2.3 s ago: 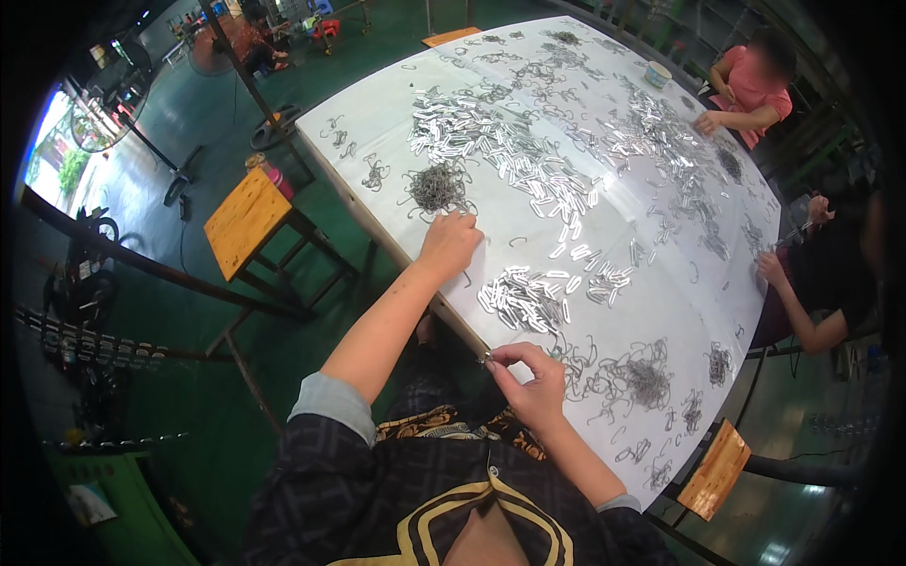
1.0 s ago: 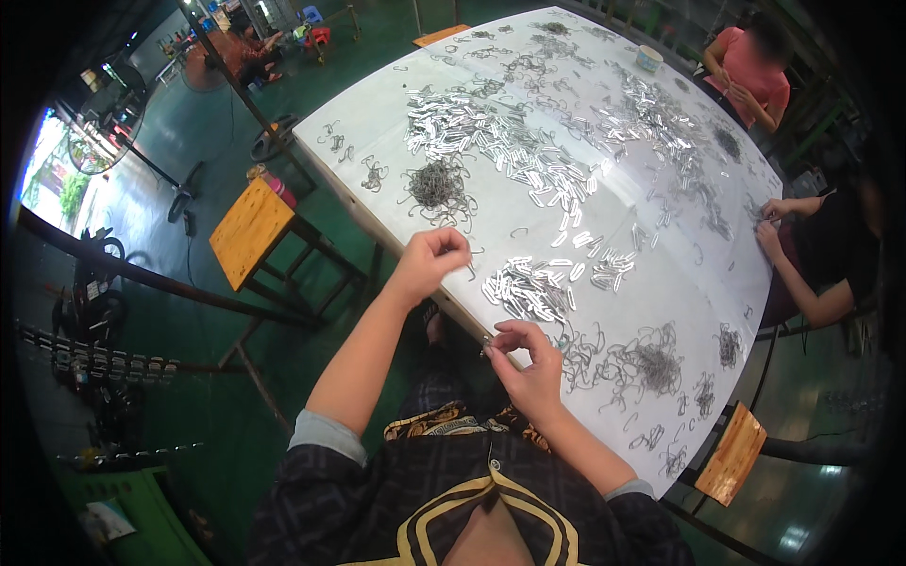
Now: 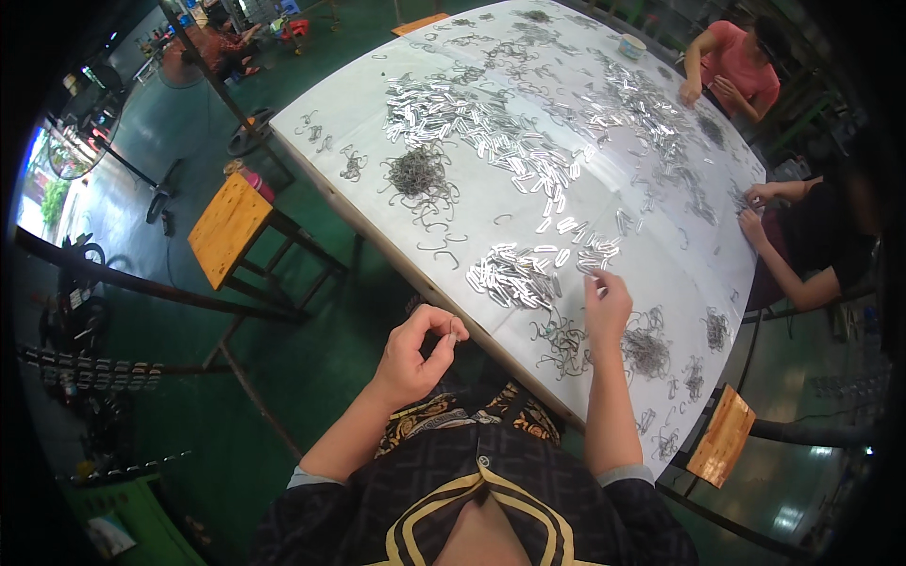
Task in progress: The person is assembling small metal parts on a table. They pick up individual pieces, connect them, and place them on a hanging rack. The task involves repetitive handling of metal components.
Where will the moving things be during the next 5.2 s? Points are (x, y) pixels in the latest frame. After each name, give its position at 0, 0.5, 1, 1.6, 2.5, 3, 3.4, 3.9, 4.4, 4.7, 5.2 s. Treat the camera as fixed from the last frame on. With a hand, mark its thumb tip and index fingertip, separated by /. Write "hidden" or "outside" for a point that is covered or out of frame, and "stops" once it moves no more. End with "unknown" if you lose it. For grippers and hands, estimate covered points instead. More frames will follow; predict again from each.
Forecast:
chain of metal links and hooks: (457, 338) (450, 341) (491, 327) (485, 328) (481, 330) (471, 327) (470, 329) (466, 337) (461, 334) (479, 334) (470, 323)
flat oval metal link: hidden (603, 268) (508, 307) (490, 316) hidden hidden hidden hidden hidden hidden hidden
wire hook: hidden hidden hidden hidden (465, 246) (469, 310) (466, 309) hidden hidden hidden hidden
flat oval metal link: hidden hidden hidden hidden hidden hidden hidden hidden (595, 268) (522, 290) (472, 310)
left hand: (448, 337)/(449, 333) (449, 336)/(450, 332) (479, 334)/(483, 328) (475, 343)/(473, 333) (462, 249)/(460, 249) (463, 320)/(460, 316) (463, 320)/(460, 315) (458, 332)/(461, 327) (455, 334)/(459, 329) (466, 334)/(468, 329) (464, 334)/(460, 328)
right hand: (588, 280)/(594, 272) (603, 271)/(606, 266) (513, 310)/(510, 307) (493, 324)/(492, 319) (490, 330)/(490, 327) (480, 329)/(481, 323) (480, 332)/(480, 327) (599, 278)/(601, 270) (595, 268)/(599, 260) (524, 291)/(522, 285) (476, 319)/(477, 312)

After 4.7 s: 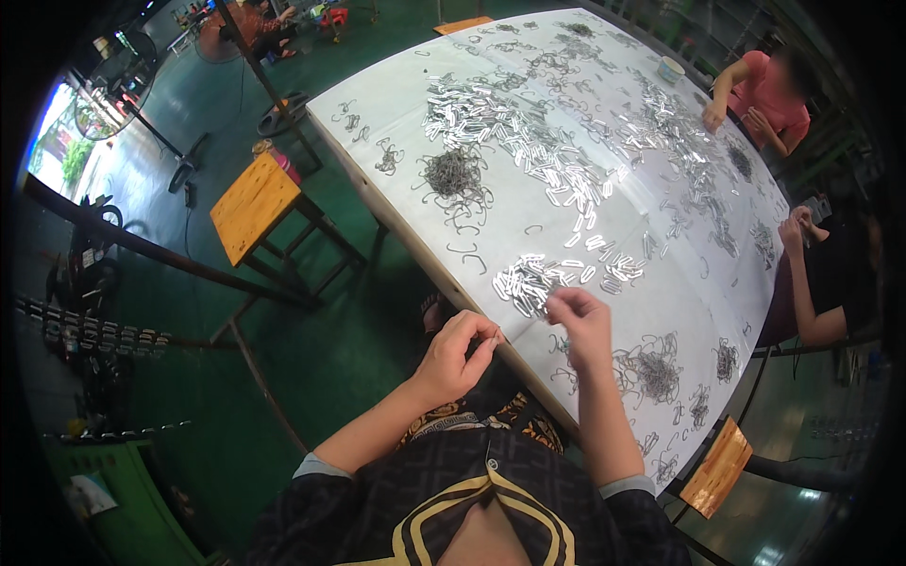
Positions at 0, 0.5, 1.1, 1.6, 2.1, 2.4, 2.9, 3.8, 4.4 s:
chain of metal links and hooks: (501, 341) (495, 329) (487, 334) (496, 338) (498, 336) (501, 333) (502, 323) (212, 287) (84, 392)
flat oval metal link: (546, 301) (498, 317) hidden hidden hidden hidden hidden hidden hidden
wire hook: hidden hidden hidden hidden (505, 307) (493, 321) (488, 307) hidden hidden
left hand: (488, 339)/(491, 335) (486, 339)/(483, 333) (465, 237)/(462, 236) (498, 220)/(497, 219) (500, 313)/(495, 309) (487, 336)/(482, 331) (479, 320)/(482, 316) (75, 322)/(75, 317) unknown
right hand: (549, 303)/(547, 297) (501, 325)/(501, 318) (498, 335)/(499, 333) (499, 340)/(501, 338) (509, 340)/(509, 337) (502, 340)/(505, 336) (502, 333)/(506, 327) (509, 327)/(502, 292) (511, 327)/(506, 292)

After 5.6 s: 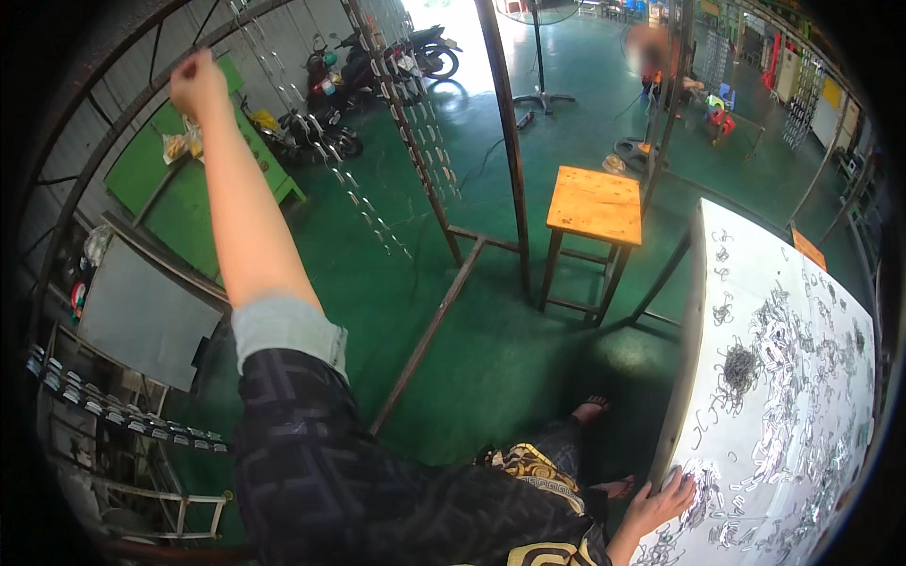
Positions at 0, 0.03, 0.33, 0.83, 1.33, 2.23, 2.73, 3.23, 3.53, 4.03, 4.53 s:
wire hook: hidden hidden hidden hidden hidden (717, 401) (715, 457) hidden hidden hidden hidden
left hand: (208, 51)/(208, 56) (206, 66)/(209, 70) (315, 235)/(322, 242) (409, 274)/(402, 271) (653, 392)/(654, 390) (712, 408)/(710, 402) (718, 453)/(724, 449) (693, 501)/(696, 496) (694, 495)/(696, 490) (691, 485)/(695, 482) (694, 494)/(693, 489)
right hand: (653, 489)/(682, 471) (653, 489)/(682, 471) (653, 487)/(682, 469) (650, 487)/(681, 471) (667, 504)/(684, 500) (701, 537)/(701, 537) (703, 522)/(702, 520) (687, 509)/(689, 507) (679, 507)/(686, 504) (711, 536)/(716, 535) (704, 538)/(706, 537)

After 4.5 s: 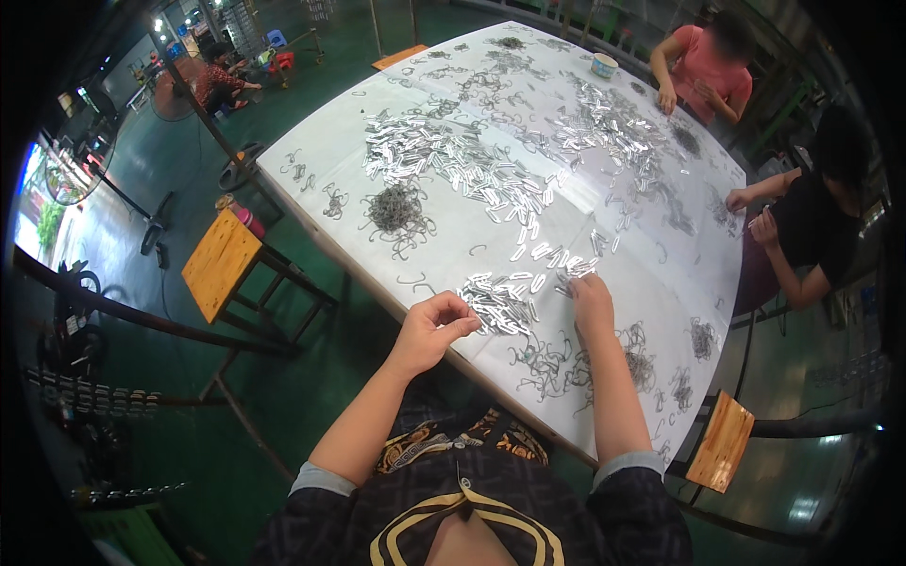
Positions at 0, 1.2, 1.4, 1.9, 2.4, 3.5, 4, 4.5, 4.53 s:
chain of metal links and hooks: (477, 324) (510, 309) (522, 301) (527, 303) (500, 320) (442, 364) (430, 370) stops
flat oval metal link: (571, 283) (510, 299) hidden hidden hidden hidden hidden hidden hidden
wire hook: hidden hidden hidden hidden (394, 253) (438, 357) hidden hidden hidden
left hand: (475, 322)/(468, 320) (501, 321)/(494, 315) (447, 276)/(445, 265) (401, 256)/(400, 257) (393, 256)/(390, 250) (435, 365)/(430, 363) (428, 374)/(425, 371) stops
right hand: (572, 289)/(574, 286) (516, 302)/(517, 295) (526, 300)/(528, 294) (535, 299)/(535, 293) (504, 319)/(504, 313) (448, 369)/(446, 360) (515, 325)/(519, 319) (541, 304)/(545, 301) (541, 303)/(545, 300)

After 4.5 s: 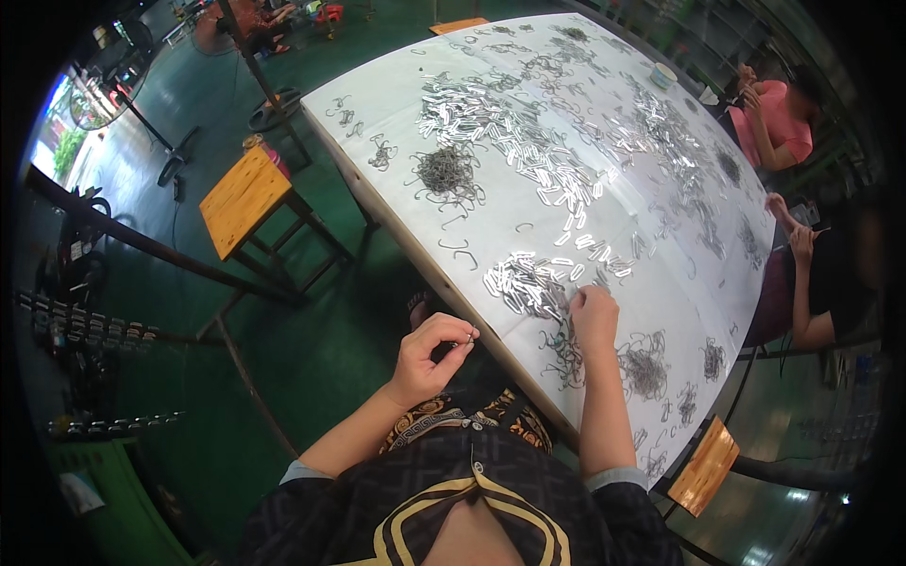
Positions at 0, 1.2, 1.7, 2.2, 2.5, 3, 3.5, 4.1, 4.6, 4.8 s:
wire hook: hidden hidden hidden hidden hidden hidden (439, 190) (452, 322) (459, 339) hidden
left hand: (464, 345)/(466, 341) (446, 313)/(456, 298) (423, 242)/(429, 229) (439, 216)/(437, 215) (425, 214)/(424, 215) (428, 212)/(429, 211) (430, 206)/(431, 204) (442, 323)/(444, 315) (454, 347)/(457, 341) (457, 347)/(461, 338)
right hand: (574, 294)/(578, 291) (490, 336)/(489, 331) (485, 347)/(486, 340) (483, 349)/(485, 344) (482, 352)/(482, 345) (481, 353)/(482, 346) (473, 355)/(474, 350) (477, 346)/(478, 340) stops

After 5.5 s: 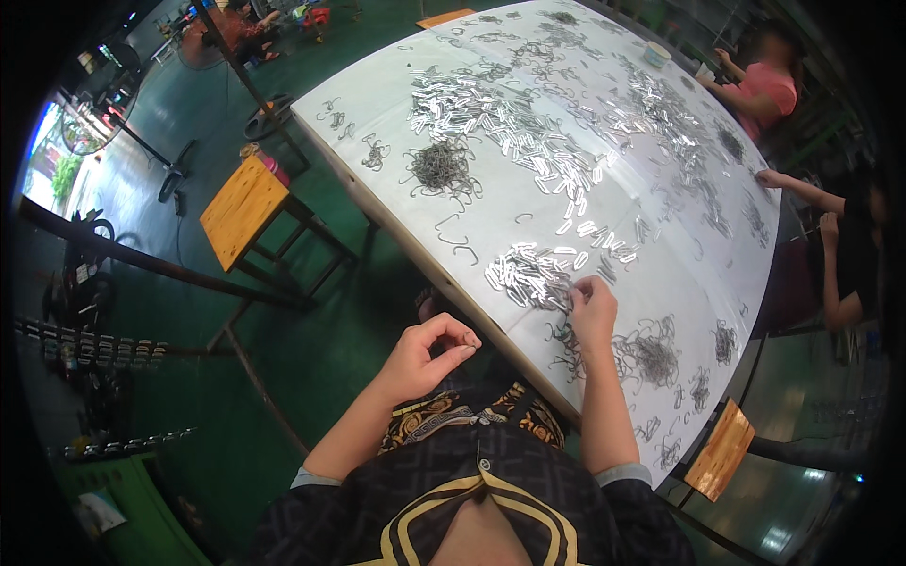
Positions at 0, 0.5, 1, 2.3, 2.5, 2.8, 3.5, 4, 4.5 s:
chain of metal links and hooks: (473, 344) (497, 336) (494, 334) (487, 333) (486, 336) (490, 339) (490, 339) (488, 333) (479, 341)
flat oval metal link: (572, 289) (506, 322) (502, 319) hidden hidden hidden hidden hidden hidden
wire hook: hidden hidden hidden hidden hidden hidden (447, 218) (482, 324) hidden
left hand: (464, 350)/(466, 345) (485, 343)/(484, 338) (483, 339)/(481, 334) (427, 257)/(426, 252) (423, 204)/(425, 204) (424, 204)/(424, 207) (437, 223)/(434, 221) (476, 331)/(474, 328) (468, 341)/(469, 337)
right hand: (574, 291)/(576, 286) (505, 331)/(505, 326) (500, 329)/(502, 326) (492, 338)/(496, 330) (491, 339)/(493, 331) (496, 340)/(499, 334) (494, 343)/(498, 335) (493, 342)/(499, 334) (547, 319)/(550, 315)

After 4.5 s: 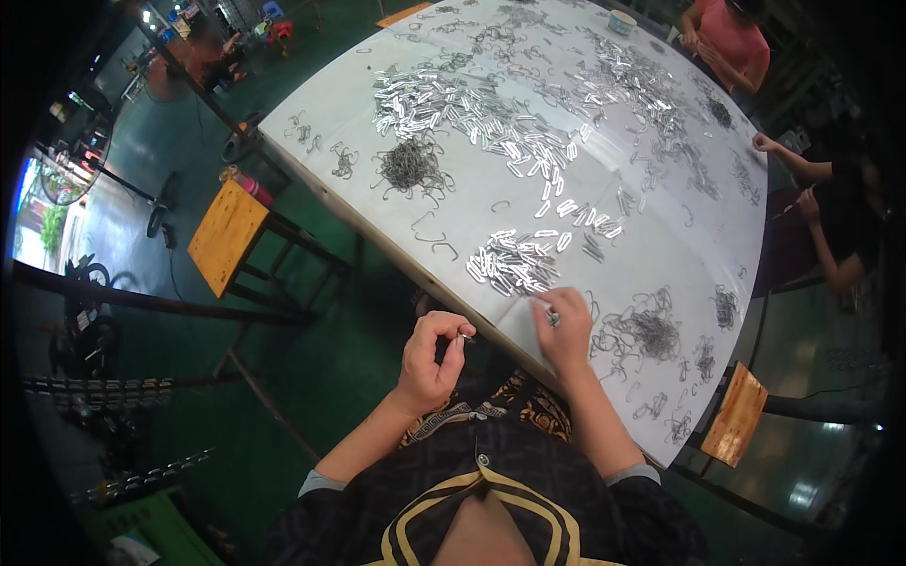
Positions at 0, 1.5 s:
right hand: (536, 306)/(538, 302) (479, 322)/(478, 317)

